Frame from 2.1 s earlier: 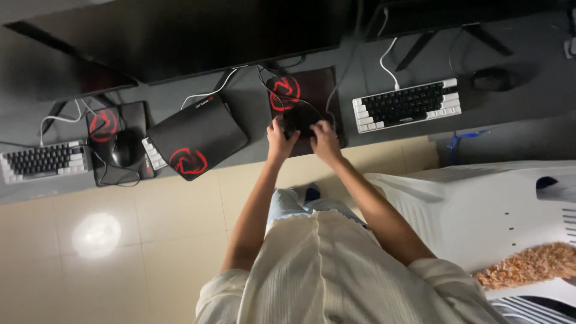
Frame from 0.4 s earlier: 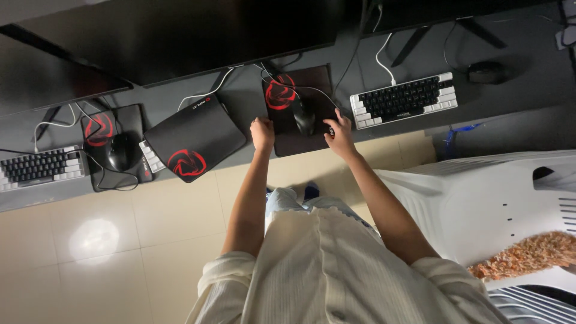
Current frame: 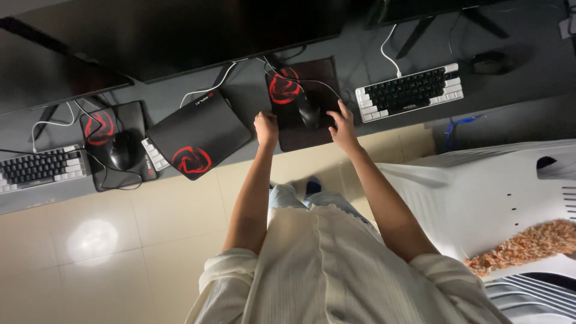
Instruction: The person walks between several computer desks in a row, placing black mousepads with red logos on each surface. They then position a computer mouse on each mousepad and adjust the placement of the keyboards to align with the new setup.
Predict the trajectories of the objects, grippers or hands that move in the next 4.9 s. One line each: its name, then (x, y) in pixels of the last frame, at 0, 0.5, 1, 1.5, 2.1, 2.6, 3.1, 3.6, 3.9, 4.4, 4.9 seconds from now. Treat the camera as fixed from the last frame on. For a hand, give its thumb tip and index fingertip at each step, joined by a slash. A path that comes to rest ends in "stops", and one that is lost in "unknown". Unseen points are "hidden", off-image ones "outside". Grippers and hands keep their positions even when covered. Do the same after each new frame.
black mousepad with red logo: (304, 104) (323, 134) stops
black mousepad with red logo: (199, 134) (227, 141) (225, 154) (234, 185) (239, 179) (252, 169) (250, 169) (245, 171) (268, 182) (341, 168) (389, 146)
black and white keyboard: (186, 140) (186, 140) (186, 140) (186, 140) (220, 165) (240, 152) (234, 147) (227, 144) (209, 197) stops
left hand: (273, 115)/(271, 115) (228, 142)/(221, 137) (228, 154)/(203, 138) (200, 163)/(207, 162) (217, 155)/(207, 152) (234, 144)/(227, 138) (236, 144)/(230, 137) (234, 146)/(230, 139) (266, 135)/(265, 129) (339, 131)/(335, 121) (374, 142)/(367, 142)
right hand: (329, 128)/(327, 112) (279, 136)/(278, 123) (259, 139)/(257, 131) (253, 140)/(254, 142) (269, 152)/(251, 117) (287, 147)/(277, 112) (286, 146)/(276, 110) (284, 146)/(274, 111) (277, 158)/(272, 147) (351, 157)/(348, 139) (394, 149)/(401, 137)

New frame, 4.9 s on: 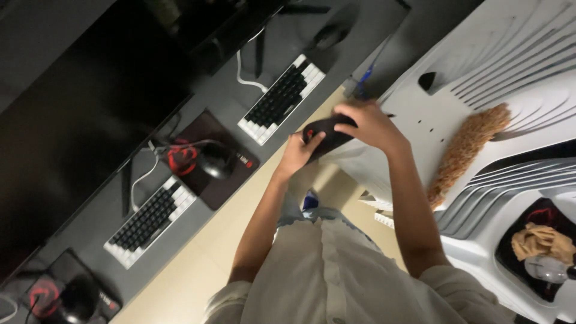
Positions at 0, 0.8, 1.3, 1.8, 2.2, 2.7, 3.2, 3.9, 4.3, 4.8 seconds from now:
black mousepad with red logo: (331, 134) (309, 86) (323, 66) (292, 71) (292, 72) (291, 64) (286, 63) (278, 53) stops
black wired mouse: (330, 35) (330, 35) (271, 81) (235, 81) (284, 99) (294, 93) (301, 93) (292, 99) (286, 76) (298, 58)
black and white keyboard: (282, 99) (282, 99) (282, 99) (282, 99) (282, 99) (282, 99) (282, 99) (282, 99) (282, 99) (244, 154)
left hand: (322, 135)/(318, 138) (303, 114)/(301, 117) (278, 99)/(262, 73) (247, 93)/(220, 83) (293, 110)/(269, 90) (297, 108)/(279, 83) (306, 112)/(286, 87) (285, 109)/(285, 84) (276, 128)/(261, 106) (281, 155)/(246, 124)
right hand: (339, 133)/(339, 120) (338, 98)/(330, 93) (332, 77)/(338, 69) (313, 69)/(312, 54) (323, 102)/(322, 102) (316, 97)/(318, 100) (310, 104)/(311, 105) (294, 113)/(287, 81) (285, 93)/(294, 59) (287, 113)/(286, 102)

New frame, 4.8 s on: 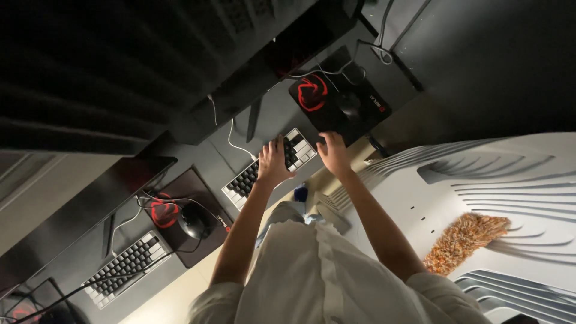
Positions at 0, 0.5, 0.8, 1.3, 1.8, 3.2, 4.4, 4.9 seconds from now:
black mousepad with red logo: (340, 98) (340, 98) (340, 98) (340, 98) (340, 98) (361, 101) (364, 102) (351, 88)
black and white keyboard: (269, 169) (285, 151) (283, 155) (281, 155) (282, 154) (284, 158) (277, 155) (280, 150)
left hand: (295, 176)/(279, 134) (313, 155)/(294, 113) (310, 159)/(291, 119) (307, 160)/(289, 118) (308, 158)/(290, 117) (330, 155)/(318, 113) (345, 153)/(341, 149) (305, 165)/(291, 124)
right hand: (318, 143)/(322, 133) (328, 130)/(330, 122) (324, 135)/(327, 126) (324, 136)/(325, 129) (325, 135)/(326, 128) (393, 98)/(397, 98) (371, 132)/(377, 130) (322, 130)/(321, 122)

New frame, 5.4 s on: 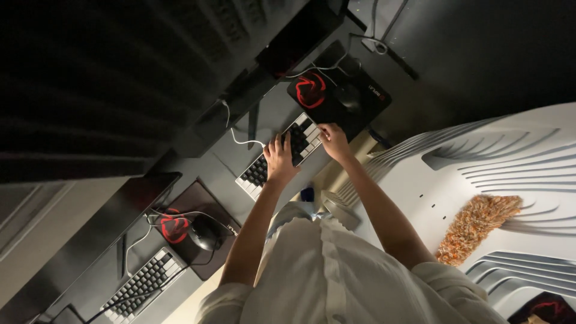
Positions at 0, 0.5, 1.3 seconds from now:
black and white keyboard: (280, 157) (285, 156) (306, 148)
left hand: (298, 168)/(286, 132) (303, 166)/(290, 131) (307, 177)/(293, 145)
right hand: (319, 132)/(319, 125) (322, 132)/(323, 125) (339, 144)/(342, 130)

